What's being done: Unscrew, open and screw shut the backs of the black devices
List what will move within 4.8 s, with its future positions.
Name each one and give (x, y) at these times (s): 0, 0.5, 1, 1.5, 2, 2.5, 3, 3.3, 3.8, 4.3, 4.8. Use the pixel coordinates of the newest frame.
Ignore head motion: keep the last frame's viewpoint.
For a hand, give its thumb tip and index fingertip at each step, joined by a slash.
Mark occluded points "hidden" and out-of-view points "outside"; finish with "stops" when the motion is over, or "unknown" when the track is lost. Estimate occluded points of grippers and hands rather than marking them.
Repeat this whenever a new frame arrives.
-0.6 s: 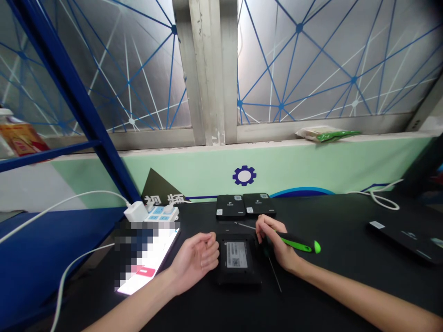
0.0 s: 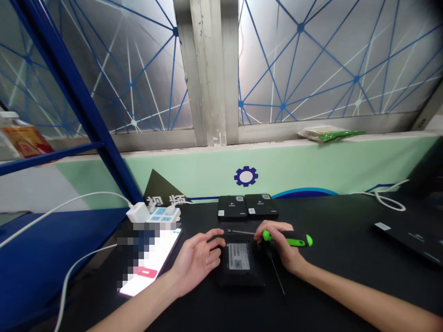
bright green and black screwdriver: (280, 239) (281, 240) (281, 239) (282, 238) (281, 233) (281, 233) (283, 223) (283, 215) (249, 209) (251, 218) (252, 220)
left hand: (213, 234)/(222, 232) (212, 235)/(229, 230) (212, 234)/(228, 226) (214, 232)/(229, 226) (225, 244)/(226, 235) (225, 256)/(207, 266) (223, 248)/(203, 260) (219, 247)/(198, 263) stops
right hand: (267, 226)/(259, 241) (269, 227)/(260, 244) (268, 226)/(258, 241) (271, 224)/(261, 240) (271, 219)/(262, 235) (269, 220)/(260, 235) (268, 212)/(271, 231) (265, 205)/(272, 228) (234, 219)/(255, 231) (245, 240)/(252, 242) (250, 239)/(246, 245)

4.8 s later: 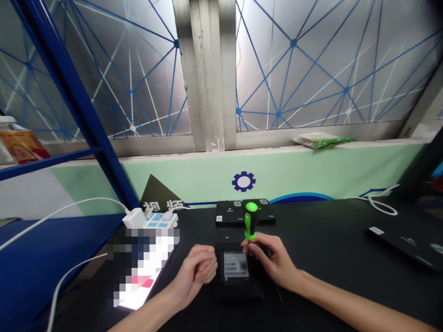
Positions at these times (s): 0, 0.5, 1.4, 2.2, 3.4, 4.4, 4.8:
bright green and black screwdriver: (251, 226) (256, 220) (255, 224) (257, 220) (256, 219) (255, 215) (255, 215)
right hand: (249, 245)/(245, 251) (247, 244)/(254, 248) (247, 245)/(252, 249) (247, 243)/(251, 247) (250, 241)/(248, 245) (250, 239)/(246, 243) (252, 239)/(245, 242)

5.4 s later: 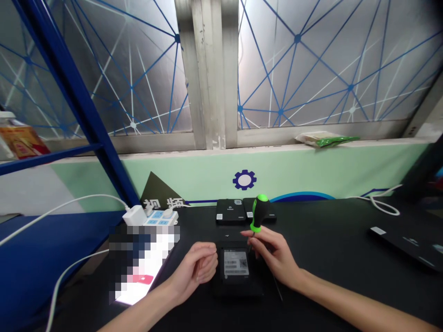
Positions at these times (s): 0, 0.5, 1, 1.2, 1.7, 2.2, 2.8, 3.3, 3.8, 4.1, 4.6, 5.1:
bright green and black screwdriver: (258, 218) (253, 227) (255, 226) (258, 222) (255, 222) (255, 220) (256, 225) (254, 225) (260, 218) (275, 214) (295, 248) (291, 247)
left hand: (218, 250)/(200, 266) (218, 250)/(200, 266) (218, 250)/(200, 267) (218, 250)/(201, 267) (218, 250)/(200, 266) (219, 250)/(201, 267) (219, 250)/(201, 267) (219, 251)/(200, 267) (219, 250)/(201, 267) (218, 248)/(201, 266) (216, 244)/(213, 254) (215, 243)/(228, 234)
right hand: (252, 240)/(244, 240) (248, 246)/(248, 250) (246, 248)/(246, 248) (248, 245)/(252, 249) (249, 243)/(248, 249) (249, 242)/(248, 248) (246, 247)/(252, 249) (249, 244)/(247, 249) (255, 240)/(248, 242) (262, 232)/(256, 229) (269, 228)/(259, 239) (263, 231)/(267, 246)

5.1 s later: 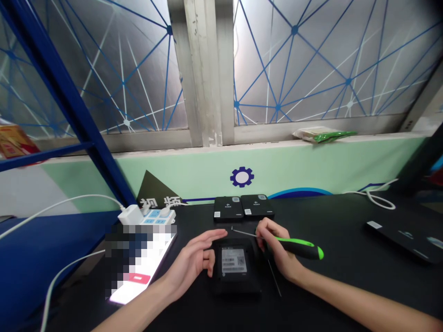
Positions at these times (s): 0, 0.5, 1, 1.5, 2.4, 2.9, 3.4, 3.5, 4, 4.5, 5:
bright green and black screwdriver: (288, 244) (281, 247) (283, 245) (282, 243) (289, 239) (293, 230) (275, 245) (274, 243) (275, 247) (272, 252) (272, 252)
dark green and black screwdriver: (267, 256) (267, 256) (267, 256) (267, 256) (267, 256) (267, 256) (267, 256) (267, 256) (267, 256) (254, 258) (258, 253)
black device with large label: (235, 266) (235, 266) (235, 266) (235, 267) (230, 274) (232, 278) (232, 271) stops
left hand: (212, 243)/(224, 233) (214, 244)/(227, 235) (211, 241)/(224, 230) (222, 253)/(209, 259) (220, 254)/(218, 257) (225, 268)/(230, 251) (219, 256)/(232, 247) (220, 256)/(232, 248) (225, 266)/(232, 248) stops
right hand: (260, 229)/(264, 244) (253, 235)/(258, 250) (257, 230)/(261, 247) (258, 227)/(263, 242) (269, 226)/(266, 238) (286, 206)/(281, 209) (259, 226)/(261, 225) (261, 226)/(260, 225) (259, 230)/(258, 228) (254, 245)/(263, 243) (252, 239)/(263, 246)

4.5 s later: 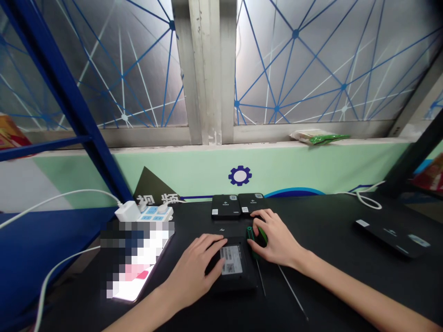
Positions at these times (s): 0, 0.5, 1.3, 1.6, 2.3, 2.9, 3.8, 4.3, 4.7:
dark green and black screwdriver: (254, 249) (258, 245) (267, 214) (265, 217) (248, 209) (236, 203) (243, 201) (244, 206) (247, 206)
left hand: (223, 259)/(230, 243) (223, 259)/(230, 244) (231, 295)/(231, 241) (231, 294)/(231, 241) (234, 304)/(230, 241) (233, 300)/(230, 242) (233, 298)/(232, 241) (236, 297)/(233, 241) (234, 300)/(233, 242)
right hand: (251, 240)/(259, 238) (249, 234)/(259, 241) (275, 207)/(270, 203) (271, 207)/(269, 207) (248, 197)/(249, 201) (229, 186)/(238, 194) (236, 180)/(242, 191) (233, 184)/(245, 193) (238, 186)/(250, 192)

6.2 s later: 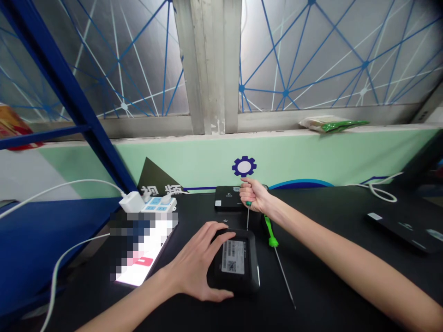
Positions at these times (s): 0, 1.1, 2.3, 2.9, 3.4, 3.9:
dark green and black screwdriver: (248, 200) (249, 201) (246, 208) (246, 210) (246, 208) (254, 189)
right hand: (242, 180)/(252, 187) (243, 181)/(253, 188) (236, 186)/(247, 192) (237, 188)/(247, 195) (234, 184)/(246, 192) (246, 169)/(253, 174)

